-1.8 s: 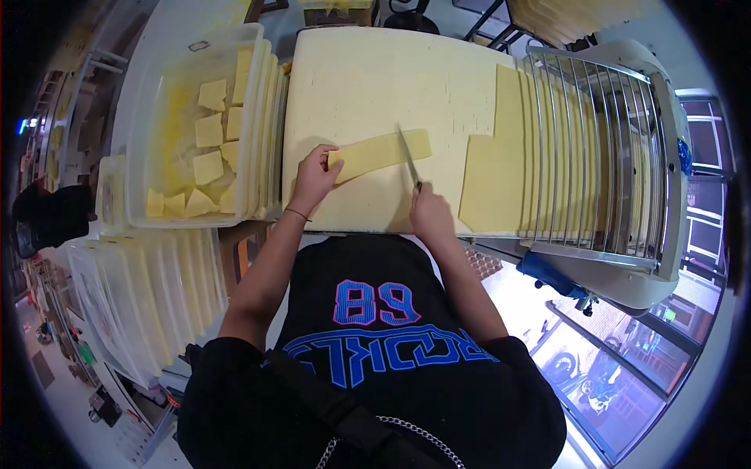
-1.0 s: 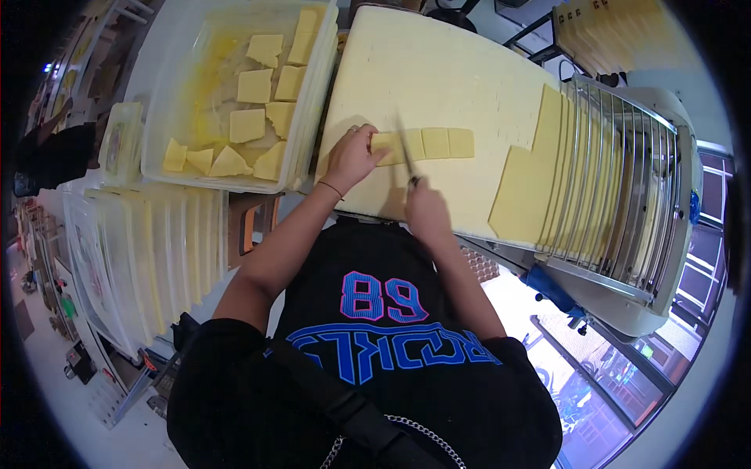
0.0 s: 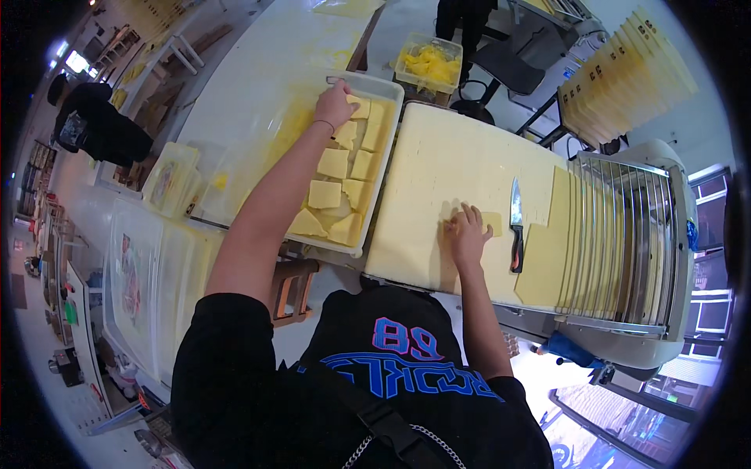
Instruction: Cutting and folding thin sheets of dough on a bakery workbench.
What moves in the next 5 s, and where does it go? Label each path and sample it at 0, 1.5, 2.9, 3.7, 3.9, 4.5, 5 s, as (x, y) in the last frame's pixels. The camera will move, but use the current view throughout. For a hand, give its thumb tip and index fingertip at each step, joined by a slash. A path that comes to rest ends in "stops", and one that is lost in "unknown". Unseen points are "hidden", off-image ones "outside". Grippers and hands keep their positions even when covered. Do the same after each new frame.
black-handled kitchen knife: (516, 225) (516, 225) (516, 218) (556, 255) (555, 254) (554, 244) (527, 333)
yellow dough square: (453, 223) (293, 187) stops
yellow dough square: (492, 224) hidden (314, 123) stops
left hand: (353, 100)/(346, 83) (310, 154)/(310, 153) (312, 129)/(305, 123) (408, 138)/(409, 124) (514, 206)/(520, 198) (525, 233)/(526, 218) (536, 241)/(538, 233)
right hand: (451, 229)/(459, 217) (484, 216)/(493, 202) (497, 249)/(517, 239) (538, 286)/(541, 284) (537, 278)/(542, 280) (535, 269)/(536, 273) (513, 364)/(516, 364)

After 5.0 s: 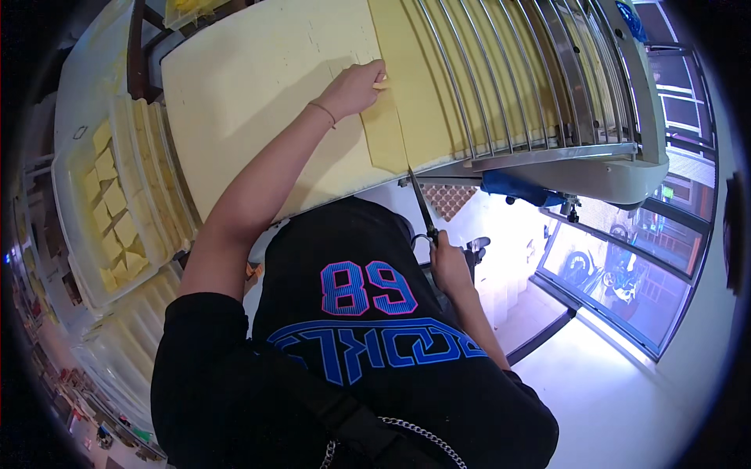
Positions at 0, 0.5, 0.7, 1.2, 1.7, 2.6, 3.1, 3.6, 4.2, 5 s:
black-handled kitchen knife: (422, 209) (325, 124) (295, 137) (267, 157) (239, 169) (293, 98) stops
yellow dough strip: (384, 127) (278, 139) (278, 140) (279, 147) (277, 136) hidden hidden hidden hidden hidden
yellow dough square: hidden hidden hidden hidden (250, 163) (95, 150) (89, 153) stops
yellow dough square: hidden hidden hidden hidden hidden hidden (93, 240) (107, 250) (114, 276) (114, 276)
left hand: (376, 90)/(373, 80) (246, 160)/(245, 148) (243, 169)/(242, 160) (244, 170)/(236, 162) (248, 167)/(238, 167) (90, 150)/(74, 147) (102, 244)/(98, 238) (105, 253)/(95, 243) (91, 221)/(88, 218) (114, 189)/(110, 164)
right hand: (432, 246)/(438, 242) (350, 169)/(360, 167) (328, 171)/(338, 169) (310, 185)/(321, 181) (294, 185)/(301, 183) (272, 142)/(270, 125) (234, 125)/(228, 108) (286, 125)/(286, 117) (316, 117)/(317, 97) (154, 140)/(150, 125)

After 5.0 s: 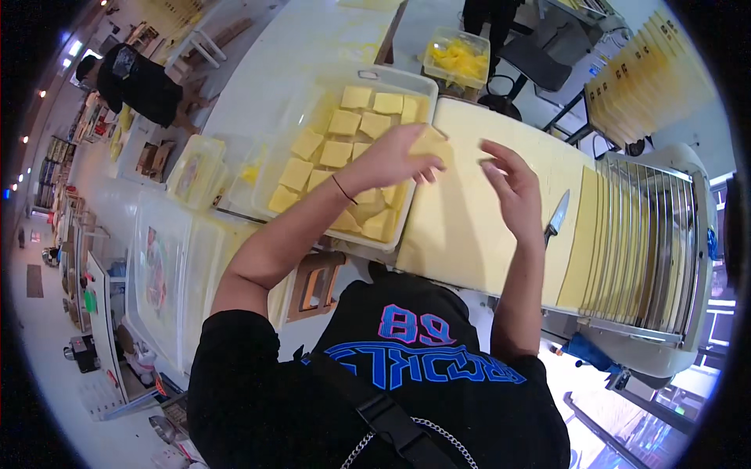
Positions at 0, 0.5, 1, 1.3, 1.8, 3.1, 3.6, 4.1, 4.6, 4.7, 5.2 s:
black-handled kitchen knife: (555, 220) (555, 223) (555, 222) (553, 230) (544, 224) (581, 386) (575, 374) (566, 375) (570, 380) (578, 384) (561, 367)
yellow dough square: (429, 145) (322, 111) stops
left hand: (430, 162)/(427, 140) (320, 110)/(315, 106) (309, 152)/(308, 140) (319, 144)/(315, 130) (484, 241)/(497, 227) (582, 269)/(599, 254) (612, 328)/(628, 319) (616, 333)/(629, 324) unknown
right hand: (490, 172)/(487, 158) (536, 248)/(553, 243) (537, 243)/(554, 240) (536, 253)/(547, 248) (532, 253)/(536, 253) (577, 373)/(572, 374) (574, 360)/(567, 362) (557, 361)/(553, 361) (567, 364)/(564, 362) (574, 366)/(570, 365) (563, 357)/(558, 358)

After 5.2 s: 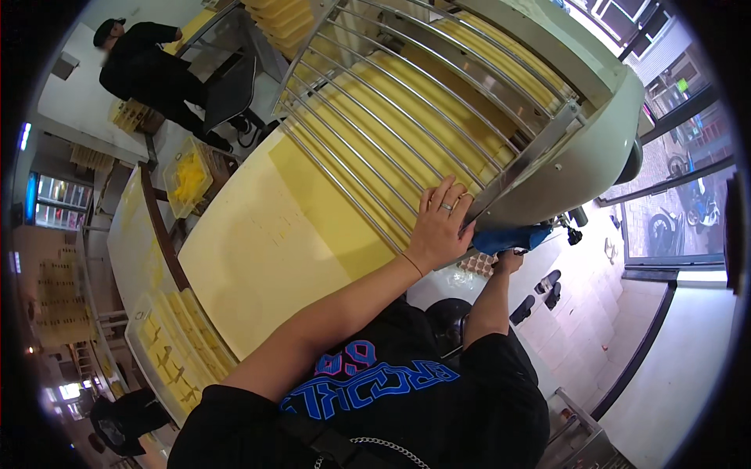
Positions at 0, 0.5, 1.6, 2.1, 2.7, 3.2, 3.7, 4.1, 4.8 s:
black-handled kitchen knife: (521, 252) (521, 252) (290, 190) (255, 198) (265, 206) (305, 272) (287, 249) (248, 295) (258, 312)
yellow dough strip: hidden hidden hidden hidden hidden (245, 237) (234, 311) (253, 311) (256, 313)
left hand: (472, 222)/(471, 199) (473, 222)/(472, 198) (236, 251)/(228, 243) (246, 208)/(238, 195) (258, 202)/(248, 191) (224, 231)/(219, 224) (226, 330)/(219, 322) (248, 339)/(242, 335) (253, 342)/(248, 342)
right hand: (510, 245)/(510, 249) (510, 244)/(508, 250) (303, 227)/(299, 207) (261, 215)/(274, 215) (270, 226)/(282, 226) (313, 294)/(327, 295) (299, 276)/(311, 279) (273, 314)/(285, 308) (275, 329)/(284, 321)

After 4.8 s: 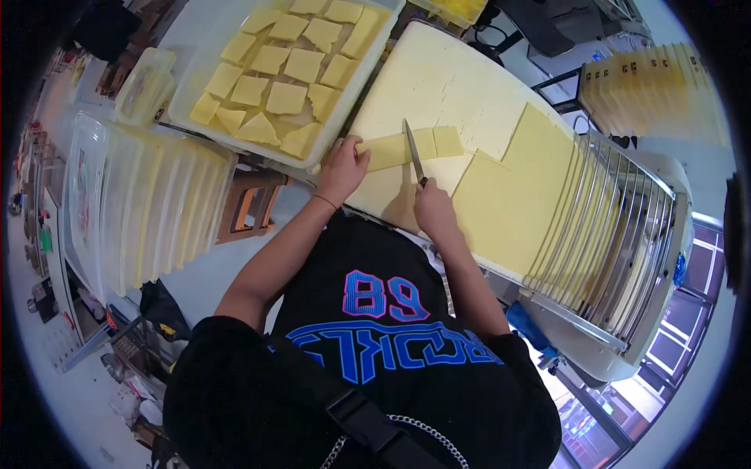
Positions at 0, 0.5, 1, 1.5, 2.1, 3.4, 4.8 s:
black-handled kitchen knife: (414, 152) (446, 136) (471, 152) stops
yellow dough strip: (407, 148) (426, 146) (421, 141) stops
yellow dough square: hidden (395, 160) outside stops
left hand: (366, 155)/(358, 146) (384, 167)/(387, 158) outside outside (208, 76)/(204, 51) (222, 149)/(222, 144) (198, 27)/outside
right hand: (419, 189)/(428, 193) (443, 175)/(441, 178) (404, 161)/(418, 143) (469, 172)/(479, 167) (491, 161)/(492, 159) (503, 193)/(506, 194) (446, 71)/(451, 60)

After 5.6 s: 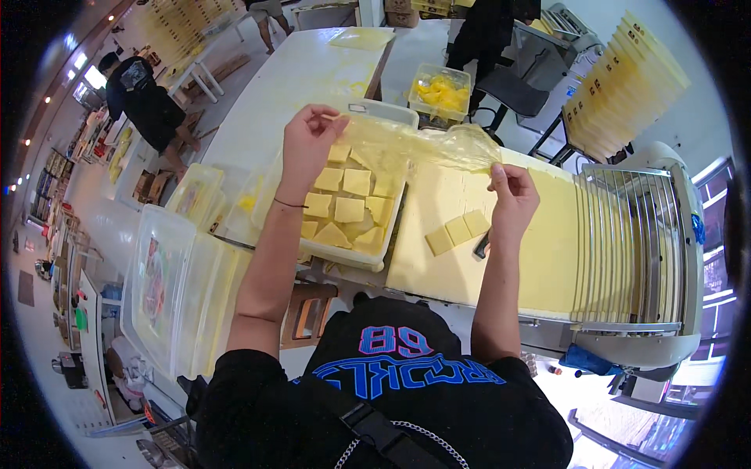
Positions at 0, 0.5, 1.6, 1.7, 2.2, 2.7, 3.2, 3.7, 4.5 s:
clear plastic sheet: (422, 143) (414, 156) (446, 141) (447, 143) (444, 101) (420, 24) (348, 146) (340, 167) (354, 176)
left hand: (345, 126)/(342, 117) (437, 111)/(433, 100) (400, 29)/(398, 37) (454, 43)/(444, 51) (402, 47)/(397, 45) outside (291, 163)/(292, 165) (277, 218)/(277, 220) (324, 103)/(316, 94)
right hand: (498, 167)/(496, 169) (441, 156)/(452, 141) (559, 217)/(560, 215) (539, 169)/(548, 150) (502, 51)/(504, 47) (497, 21)/(498, 20) (401, 178)/(401, 182) (380, 245)/(381, 247) (422, 115)/(430, 111)

